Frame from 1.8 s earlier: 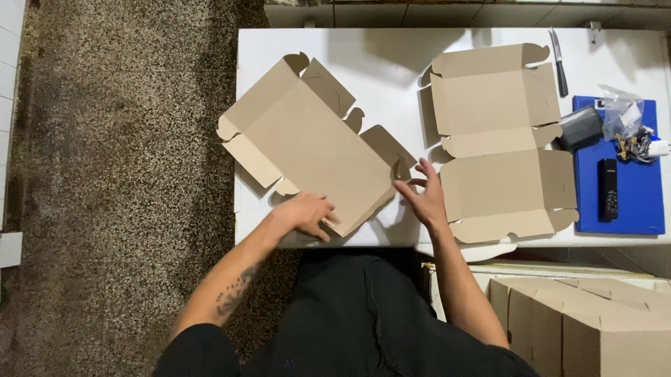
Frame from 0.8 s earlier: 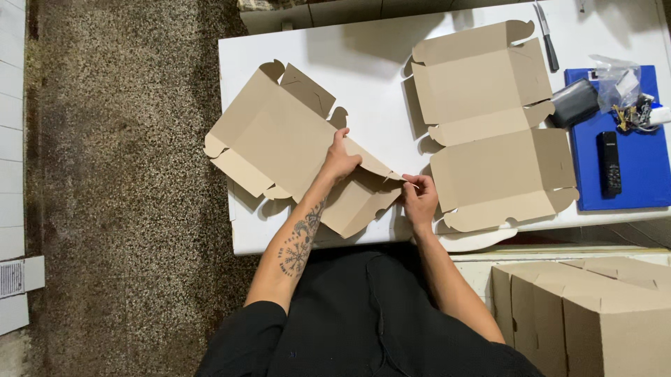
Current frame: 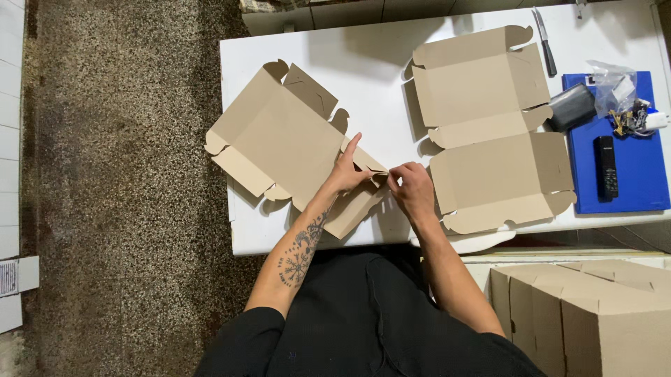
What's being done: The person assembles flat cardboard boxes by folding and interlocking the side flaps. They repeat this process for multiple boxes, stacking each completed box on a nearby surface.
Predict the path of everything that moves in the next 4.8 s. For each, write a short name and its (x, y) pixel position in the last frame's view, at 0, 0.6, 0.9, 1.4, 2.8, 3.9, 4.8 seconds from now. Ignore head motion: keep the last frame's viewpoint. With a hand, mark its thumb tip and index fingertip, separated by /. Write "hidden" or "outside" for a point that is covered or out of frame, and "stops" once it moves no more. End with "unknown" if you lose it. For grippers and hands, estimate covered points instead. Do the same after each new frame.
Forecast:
brown cardboard box: (297, 147) (299, 143) (299, 143) (303, 144) (288, 148) (288, 150) (303, 130)
left hand: (375, 174)/(361, 130) (382, 162)/(365, 133) (388, 159)/(367, 132) (377, 144)/(375, 134) (292, 212)/(304, 190) (343, 186)/(351, 175) (259, 189)/(267, 190)
right hand: (390, 174)/(391, 174) (380, 168)/(381, 164) (381, 168)/(383, 165) (389, 171)/(388, 170) (366, 201)/(362, 186) (358, 181)/(351, 178) (402, 177)/(397, 150)

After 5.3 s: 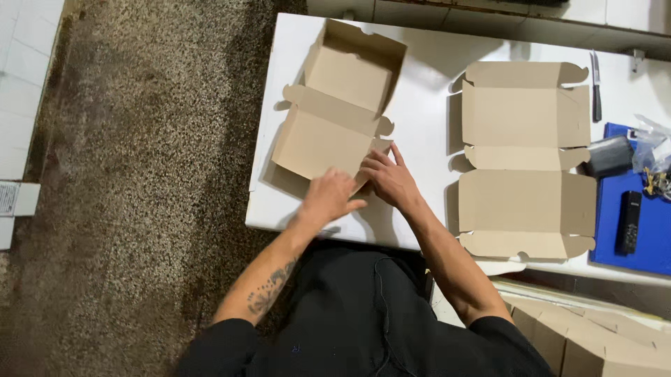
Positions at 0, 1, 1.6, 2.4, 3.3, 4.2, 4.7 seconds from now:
brown cardboard box: (338, 110) (369, 136) (374, 130) (372, 131) (365, 128) (350, 154) (350, 157)
left hand: (363, 207)/(348, 191) (308, 208)/(307, 211) (321, 195)/(318, 198) (344, 189)/(345, 186) (344, 183)/(347, 183) (371, 185)/(384, 167) (296, 206)/(318, 184)
right hand: (369, 180)/(362, 171) (335, 188)/(337, 188) (346, 188)/(344, 188) (394, 183)/(390, 175) (364, 179)/(365, 182) (406, 184)/(417, 175) (333, 238)/(333, 196)

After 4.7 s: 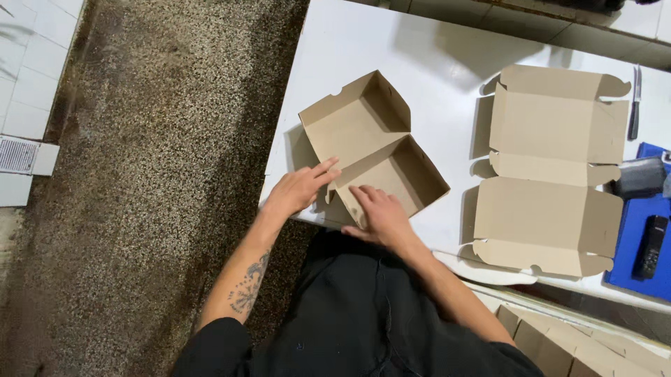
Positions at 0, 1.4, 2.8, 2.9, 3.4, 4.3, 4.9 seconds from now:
brown cardboard box: (372, 150) (394, 125) (418, 141) (417, 142) (403, 142) (406, 148) (403, 150)
left hand: (312, 193)/(337, 174) (386, 179)/(379, 181) (383, 185)/(372, 156) (364, 177)/(376, 156) (359, 170)/(353, 134) (342, 154)/(363, 142) (341, 159)/(365, 149)
right hand: (346, 230)/(351, 187) (401, 185)/(402, 186) (404, 190)/(429, 176) (404, 191)/(428, 176) (432, 172)/(458, 162) (453, 166)/(456, 148) (459, 190)/(450, 166)

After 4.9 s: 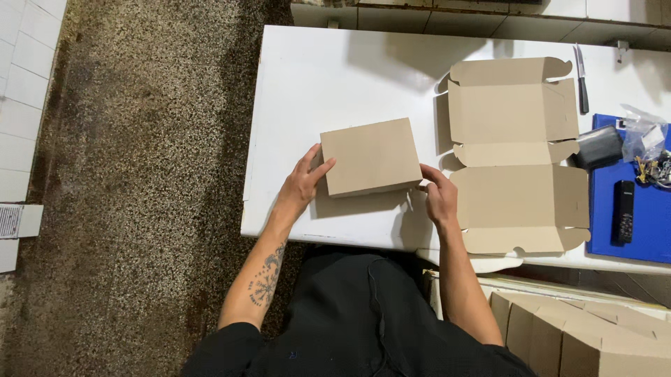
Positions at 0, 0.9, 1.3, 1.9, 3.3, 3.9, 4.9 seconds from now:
brown cardboard box: (370, 157) (372, 162) (405, 166) outside outside outside hidden
brown cardboard box: (514, 154) (514, 154) (514, 154) (514, 154) (514, 154) (514, 154) (434, 158)
left hand: (313, 174)/(334, 162) (338, 193)/(321, 163) (351, 177)/(353, 148) (598, 308)/(628, 292) outside (387, 196)/(384, 198) (357, 226)/(359, 214)
right hand: (430, 187)/(417, 165) (412, 188)/(418, 177) (424, 221)/(445, 205) outside outside (465, 306)/(468, 301) (339, 163)/(344, 162)

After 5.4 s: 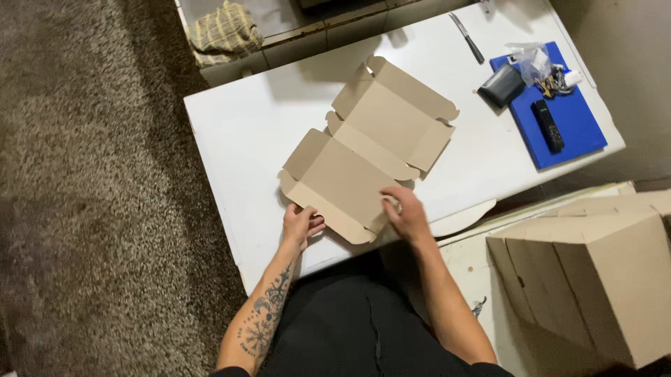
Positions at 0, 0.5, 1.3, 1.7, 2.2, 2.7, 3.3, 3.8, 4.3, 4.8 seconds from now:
brown cardboard box: (367, 150) (341, 156) (310, 155) (301, 153) (297, 155) (292, 155) (300, 184) stops
left hand: (317, 211)/(305, 205) (278, 199)/(261, 193) (355, 212)/(356, 188) (340, 194)/(343, 186) (341, 194)/(342, 188) (335, 205)/(336, 201) (353, 173)/(350, 176) (361, 167)/(344, 171) (355, 174)/(344, 172) (368, 176)/(356, 178)
right hand: (384, 201)/(381, 191) (435, 197)/(437, 171) (370, 197)/(370, 192) (398, 204)/(391, 181) (377, 188)/(374, 187) (379, 187)/(380, 184) (391, 179)/(389, 157) (403, 184)/(401, 177) (402, 184)/(400, 178) (388, 179)/(386, 177)

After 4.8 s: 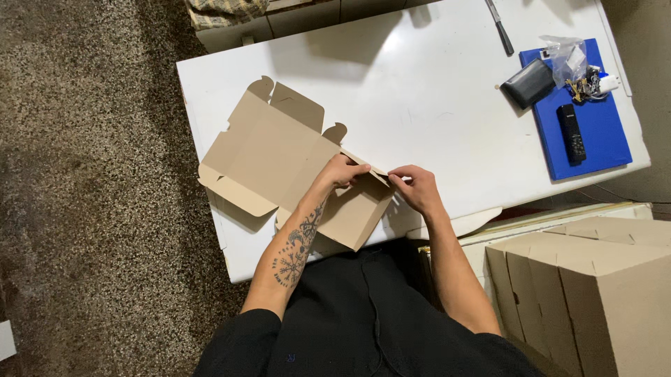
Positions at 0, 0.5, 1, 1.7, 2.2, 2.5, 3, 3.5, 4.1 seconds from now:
brown cardboard box: (294, 165) (293, 165) (297, 154) (297, 143) (302, 143) (303, 141) (313, 137) stops
left hand: (370, 170)/(358, 170) (381, 154)/(354, 161) (319, 200)/(319, 200) (312, 198)/(312, 198) (324, 194)/(328, 190) (318, 198)/(325, 191) (335, 190)/(338, 191) (333, 197)/(341, 180) (323, 205)/(333, 190)
right hand: (391, 175)/(389, 173) (390, 171)/(388, 170) (405, 155)/(411, 143) (342, 195)/(337, 191) (343, 194)/(338, 189) (345, 193)/(338, 189) (345, 192)/(339, 188) (345, 190)/(341, 186) (348, 200)/(339, 193)

